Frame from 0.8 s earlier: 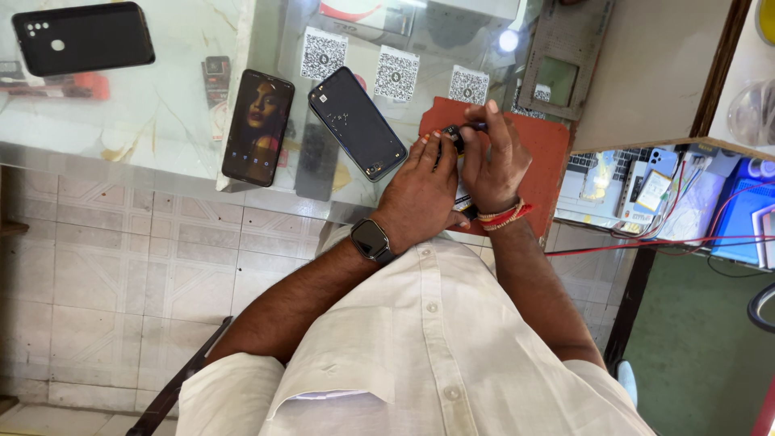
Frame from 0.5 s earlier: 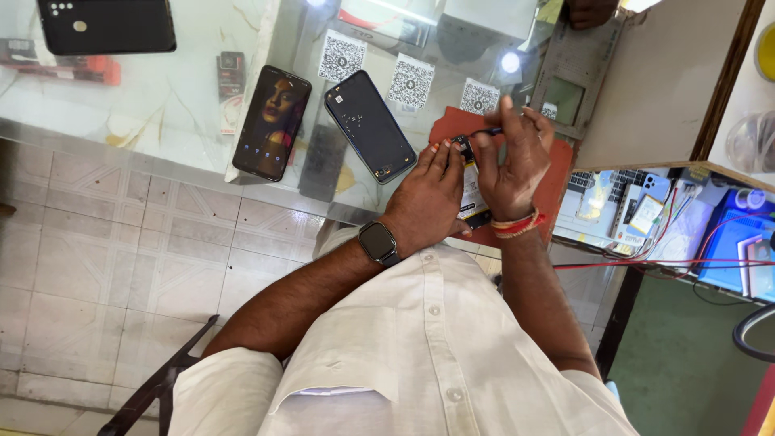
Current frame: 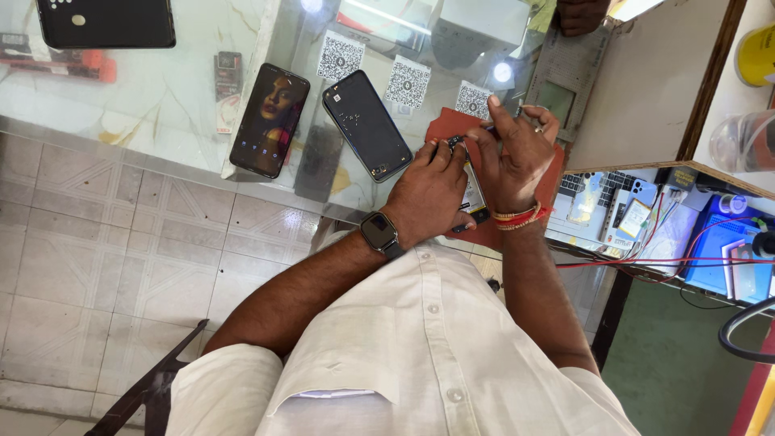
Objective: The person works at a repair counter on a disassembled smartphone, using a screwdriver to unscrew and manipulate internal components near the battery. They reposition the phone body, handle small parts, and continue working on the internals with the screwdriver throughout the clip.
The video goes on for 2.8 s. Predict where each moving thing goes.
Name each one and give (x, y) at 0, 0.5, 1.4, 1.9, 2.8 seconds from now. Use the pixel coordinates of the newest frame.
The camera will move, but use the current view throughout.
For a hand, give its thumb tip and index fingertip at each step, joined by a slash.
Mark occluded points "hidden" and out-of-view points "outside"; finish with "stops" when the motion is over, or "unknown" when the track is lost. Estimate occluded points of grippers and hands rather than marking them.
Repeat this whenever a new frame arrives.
left hand: (473, 226)/(456, 164) (463, 231)/(455, 161) (439, 231)/(438, 175) (436, 234)/(442, 172) (448, 223)/(443, 172)

